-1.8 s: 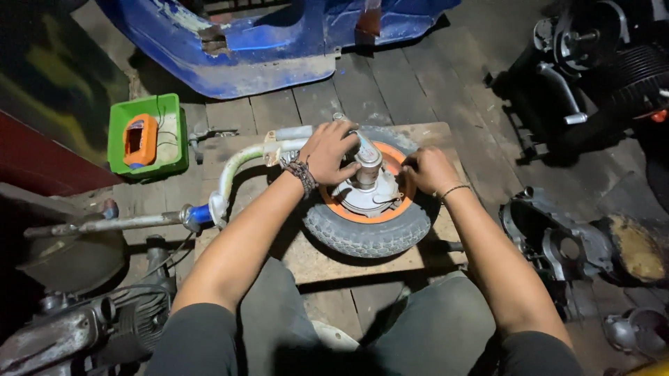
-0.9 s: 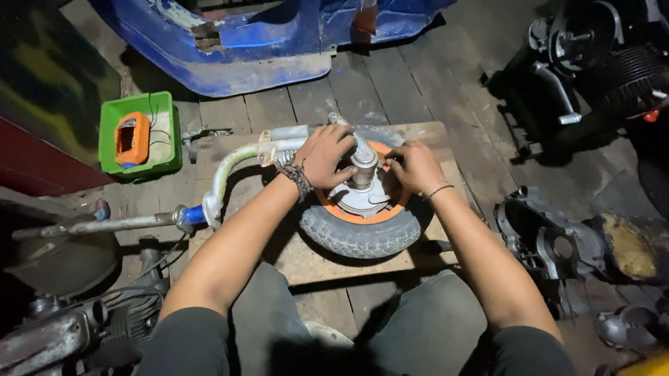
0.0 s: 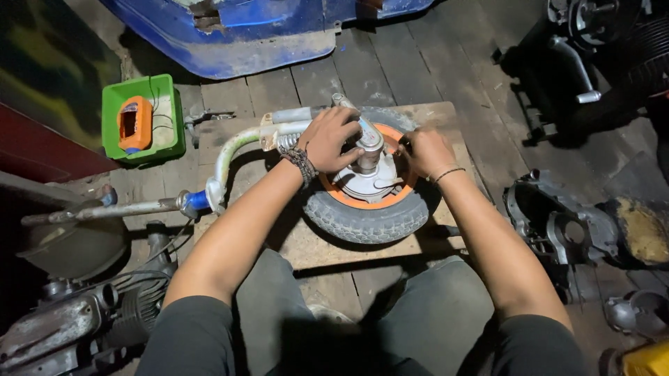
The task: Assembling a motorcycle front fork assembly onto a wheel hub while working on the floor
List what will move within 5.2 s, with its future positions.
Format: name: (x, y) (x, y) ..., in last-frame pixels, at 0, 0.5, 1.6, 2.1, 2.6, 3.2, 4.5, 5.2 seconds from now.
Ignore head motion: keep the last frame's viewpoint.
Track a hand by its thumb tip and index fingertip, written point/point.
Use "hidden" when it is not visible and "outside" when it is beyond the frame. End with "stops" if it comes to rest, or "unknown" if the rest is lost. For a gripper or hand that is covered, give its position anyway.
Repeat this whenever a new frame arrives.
small black-handled wire brush: (403, 144) (418, 131) (392, 136) (414, 133) (394, 153) (414, 126) (406, 132) (400, 133)
left hand: (363, 151)/(353, 134) (358, 140)/(353, 128) stops
right hand: (405, 149)/(407, 146) (417, 135)/(426, 133) (398, 136)/(393, 132) (414, 137)/(416, 132) (396, 158)/(395, 151) (416, 128)/(418, 125) (408, 134)/(414, 132) (399, 140)/(409, 135)

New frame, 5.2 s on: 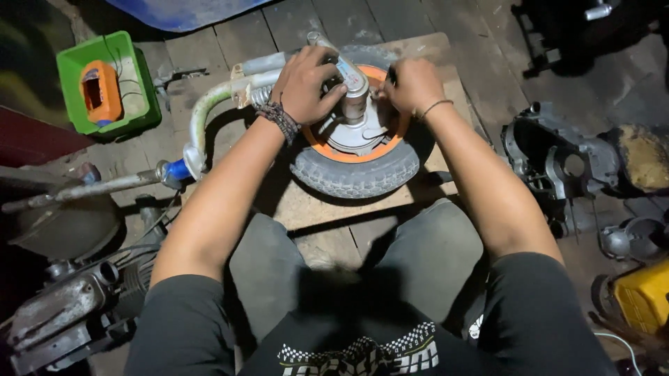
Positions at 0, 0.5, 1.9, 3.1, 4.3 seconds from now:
front fork assembly with orange-rimmed wheel: (351, 110) (351, 110) (347, 106) (339, 83) (334, 77)
small black-handled wire brush: (389, 78) (375, 94) (374, 107) hidden (331, 101)
left hand: (340, 86)/(334, 77) (341, 87)/(336, 77) (292, 67)/(281, 53) (278, 76)/(270, 65) (289, 81)/(279, 72)
right hand: (387, 86)/(399, 80) (375, 104)/(376, 93) (373, 118)/(385, 112) (328, 119)/(337, 117) (337, 111)/(344, 115)

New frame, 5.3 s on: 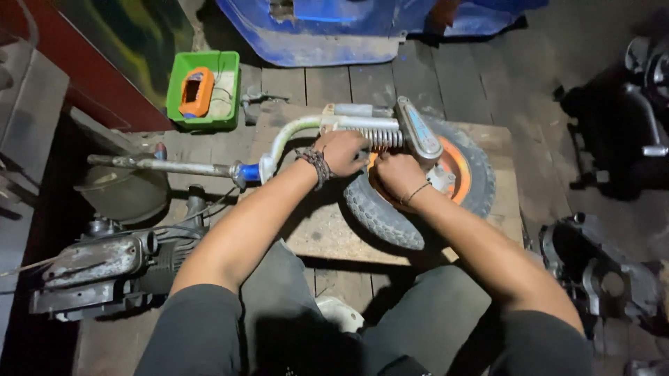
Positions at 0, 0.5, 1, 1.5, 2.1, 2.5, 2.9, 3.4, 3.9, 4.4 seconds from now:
small black-handled wire brush: (380, 157) hidden hidden hidden hidden hidden hidden (390, 167) (384, 165) hidden
left hand: (366, 161)/(364, 147) (368, 155)/(365, 140) (366, 152)/(363, 139) stops
right hand: (388, 169)/(383, 165) (383, 171)/(383, 167) (389, 167)/(389, 171) (389, 165)/(388, 167) (386, 172)/(388, 172) (378, 169)/(386, 172) (376, 172)/(382, 174) (384, 175)/(389, 180) (386, 168)/(384, 177) (419, 181)/(419, 180)

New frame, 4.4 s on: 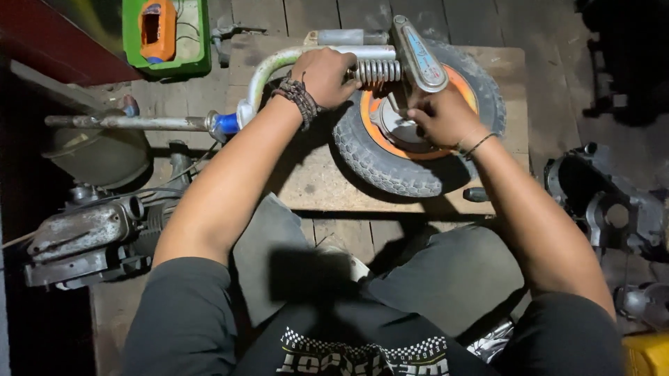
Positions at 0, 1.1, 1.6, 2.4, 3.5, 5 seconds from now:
front fork assembly with orange-rimmed wheel: (399, 89) (405, 104) stops
small black-handled wire brush: hidden (471, 91) (465, 94) hidden (439, 80) (449, 88)
left hand: (352, 81)/(346, 65) (368, 64)/(366, 43) (366, 67)/(366, 46) (393, 84)/(403, 57) (391, 72)/(396, 59) (399, 72)/(397, 68)
right hand: (415, 116)/(415, 115) (482, 88)/(487, 88) (471, 91)/(482, 94) (432, 76)/(435, 76) (443, 81)/(455, 81) (451, 89)/(459, 91)

